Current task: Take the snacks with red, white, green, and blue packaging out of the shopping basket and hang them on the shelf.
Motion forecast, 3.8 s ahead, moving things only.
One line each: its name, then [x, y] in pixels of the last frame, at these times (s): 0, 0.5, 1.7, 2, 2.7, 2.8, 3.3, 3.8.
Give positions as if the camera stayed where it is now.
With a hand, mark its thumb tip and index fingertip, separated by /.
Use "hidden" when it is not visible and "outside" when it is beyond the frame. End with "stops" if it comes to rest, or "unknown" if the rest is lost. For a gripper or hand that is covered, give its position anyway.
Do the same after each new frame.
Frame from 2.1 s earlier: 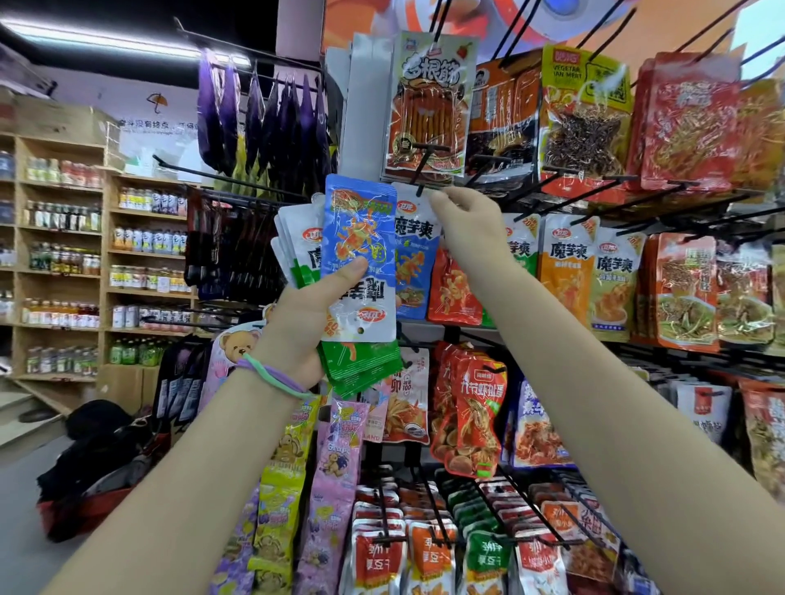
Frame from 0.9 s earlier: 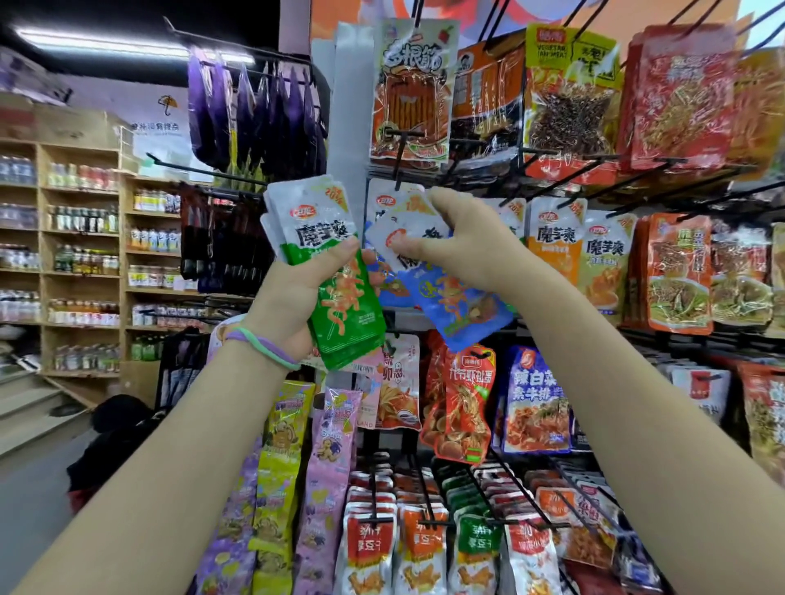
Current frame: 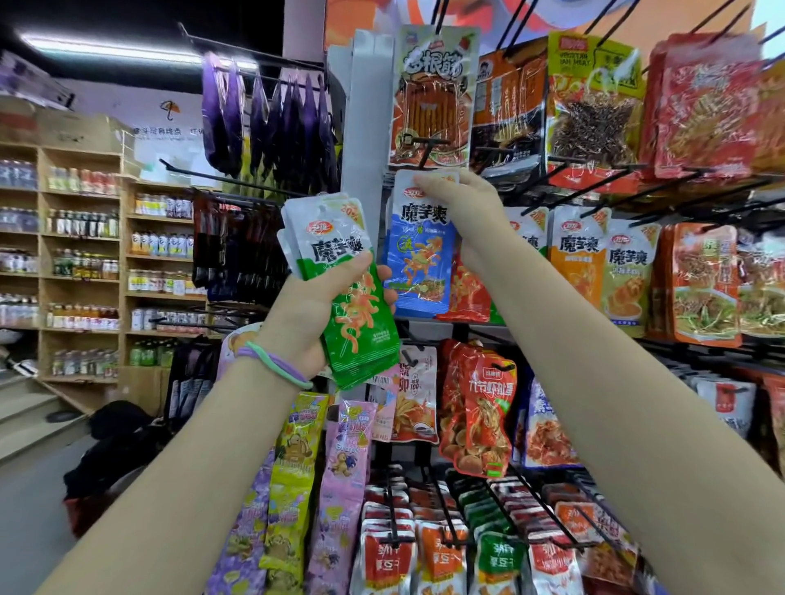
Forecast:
blue and white snack packet: [422, 243] [415, 253] [454, 253] [468, 253] stops
bunch of green and white snack packets: [343, 290] [346, 292] [470, 276] [472, 275] [473, 280] [477, 280] [482, 287] [475, 284]
green and white snack packet: hidden hidden [558, 260] [552, 256] [533, 260] [544, 262] hidden hidden
green and white snack packet: hidden hidden hidden hidden hidden hidden [563, 270] [549, 250]
left hand: [376, 259]/[383, 263] [369, 253]/[387, 270] [492, 251]/[513, 276] [492, 247]/[517, 273] [483, 254]/[510, 279] [494, 254]/[502, 278] [511, 262]/[516, 275] [501, 253]/[519, 279]
right hand: [410, 181]/[418, 189] [420, 207]/[437, 214] [552, 199]/[551, 206] [545, 188]/[545, 204] [555, 197]/[553, 201] [579, 198]/[579, 200] [552, 214]/[552, 217] [552, 184]/[558, 209]

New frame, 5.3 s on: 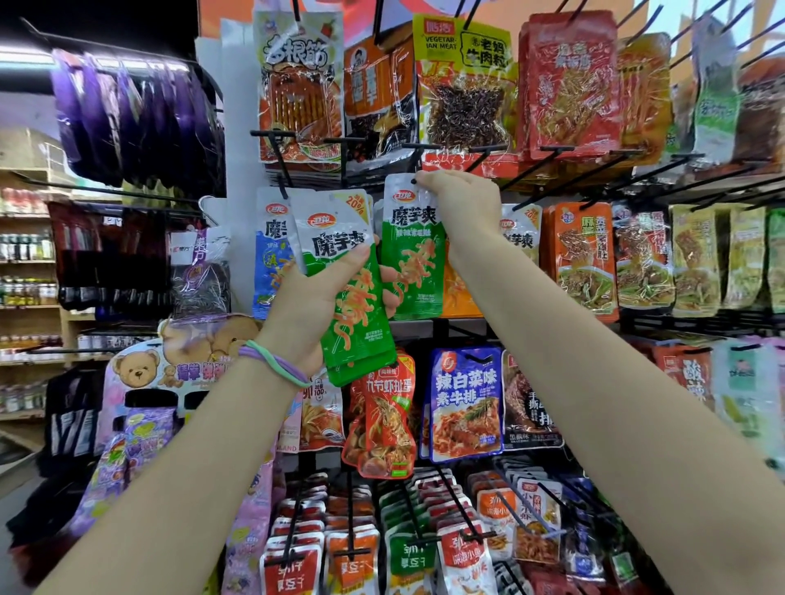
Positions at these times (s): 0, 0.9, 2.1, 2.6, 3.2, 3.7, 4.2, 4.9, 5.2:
bunch of green and white snack packets: [343, 285] [347, 290] [332, 303] [336, 308] [328, 312] [328, 314] [327, 313] [354, 305] [392, 267]
green and white snack packet: [413, 247] [402, 258] hidden hidden hidden hidden hidden hidden hidden
green and white snack packet: hidden hidden hidden hidden [386, 271] [421, 245] [401, 247] [405, 254] hidden
left hand: [368, 249]/[380, 267] [355, 269]/[381, 279] [346, 251]/[363, 267] [339, 272]/[370, 288] [346, 241]/[340, 249] [343, 259]/[360, 273] [342, 258]/[361, 270] [359, 276]/[364, 268] [388, 253]/[387, 262]
right hand: [413, 175]/[419, 174] [410, 228]/[415, 219] [394, 173]/[400, 185] [425, 184]/[427, 200] [389, 215]/[392, 226] [404, 170]/[422, 199] [405, 171]/[417, 197] [396, 209]/[399, 233] [395, 211]/[395, 217]

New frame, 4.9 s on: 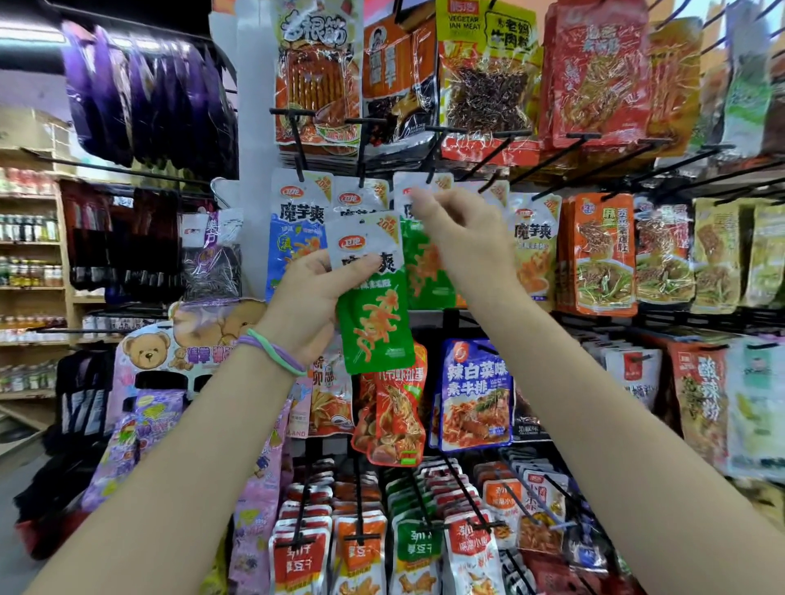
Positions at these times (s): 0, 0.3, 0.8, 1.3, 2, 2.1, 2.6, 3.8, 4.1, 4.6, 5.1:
bunch of green and white snack packets: [372, 292] [412, 254] [432, 234] [429, 242] [417, 245] [417, 245] hidden hidden hidden hidden hidden
left hand: [377, 262]/[381, 255] [407, 240]/[405, 249] [423, 221]/[415, 237] [417, 235]/[397, 241] [394, 263]/[387, 228] [430, 273]/[427, 242] outside outside outside outside outside
right hand: [417, 195]/[418, 220] [415, 197]/[415, 203] [420, 164]/[425, 173] [440, 177]/[447, 175] [427, 259]/[434, 224] [477, 270]/[480, 248] outside outside outside outside outside

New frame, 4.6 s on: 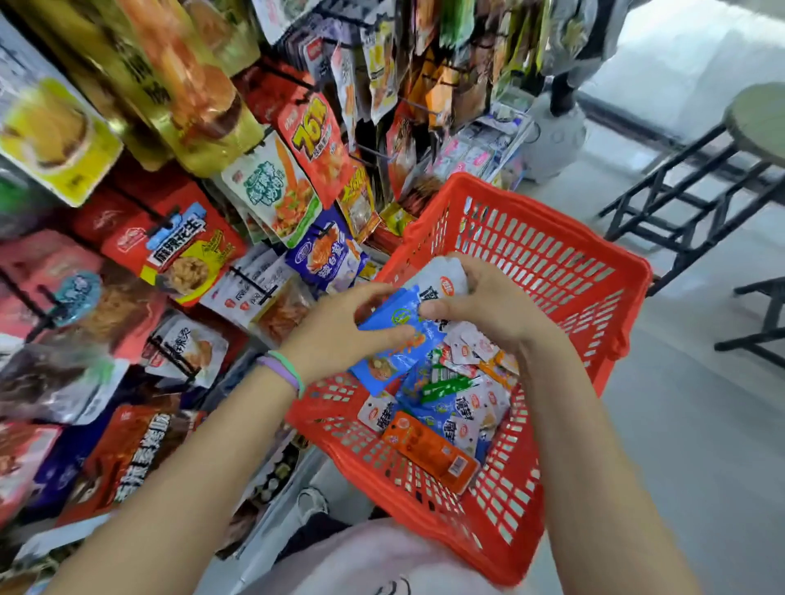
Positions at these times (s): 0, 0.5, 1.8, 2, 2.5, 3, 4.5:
bunch of blue and white snack packets: [407, 324] [190, 270] hidden hidden hidden hidden hidden
left hand: [417, 327]/[398, 290] [272, 330]/[284, 285] unknown
right hand: [416, 311]/[420, 285] [190, 220]/[228, 148] unknown

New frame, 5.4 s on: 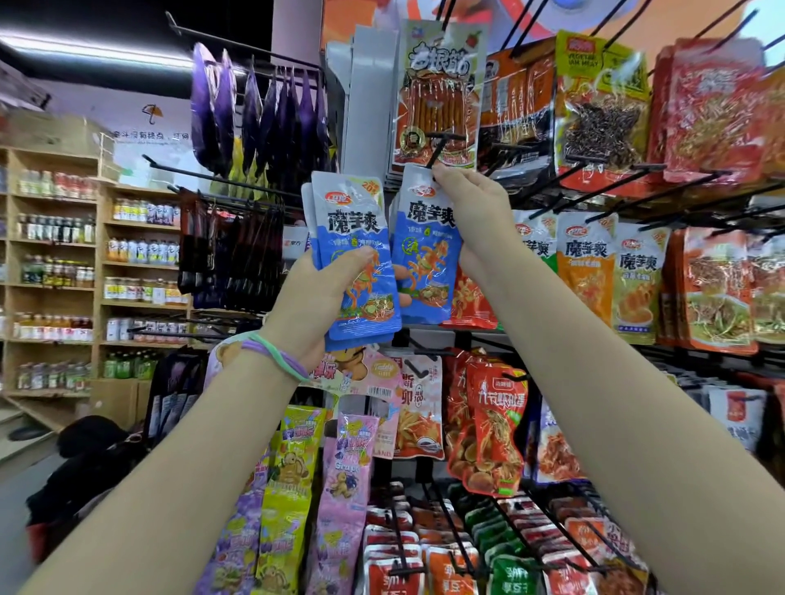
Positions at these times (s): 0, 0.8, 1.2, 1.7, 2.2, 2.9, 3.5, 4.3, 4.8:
bunch of blue and white snack packets: [355, 260] [363, 257] [341, 280] [348, 278] [354, 277] [416, 260] [431, 244] [423, 258] [423, 258]
blue and white snack packet: [424, 245] [408, 251] [398, 255] hidden hidden hidden hidden hidden hidden
blue and white snack packet: hidden [415, 259] [444, 262] [433, 249] [425, 245] hidden hidden hidden hidden
left hand: [368, 251]/[385, 255] [424, 254]/[418, 247] [359, 244]/[354, 272] [361, 249]/[362, 261] [384, 233]/[363, 257] [437, 237]/[411, 263] [415, 197]/[408, 210] [417, 234]/[406, 183] [415, 251]/[410, 211]
right hand: [424, 164]/[423, 180] [412, 185]/[425, 236] [431, 193]/[441, 211] [417, 177]/[435, 190] [421, 171]/[437, 189] [433, 177]/[434, 209] [433, 176]/[433, 186] [433, 247]/[442, 197] [439, 262]/[442, 221]

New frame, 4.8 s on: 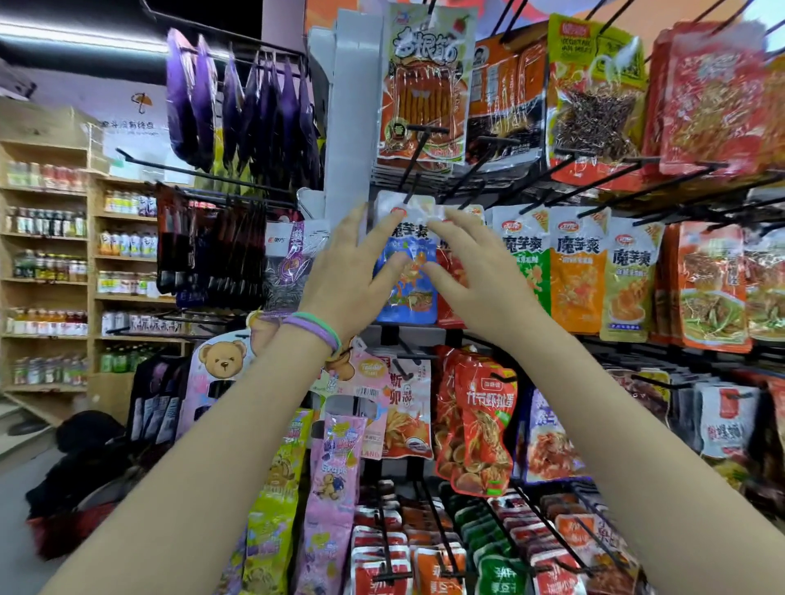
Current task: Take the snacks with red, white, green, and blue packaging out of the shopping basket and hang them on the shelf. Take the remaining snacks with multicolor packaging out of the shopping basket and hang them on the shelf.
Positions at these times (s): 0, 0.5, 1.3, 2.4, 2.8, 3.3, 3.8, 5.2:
left hand: [401, 250]/[396, 207] outside outside outside outside outside outside outside
right hand: [425, 261]/[428, 218] outside outside outside outside outside outside outside

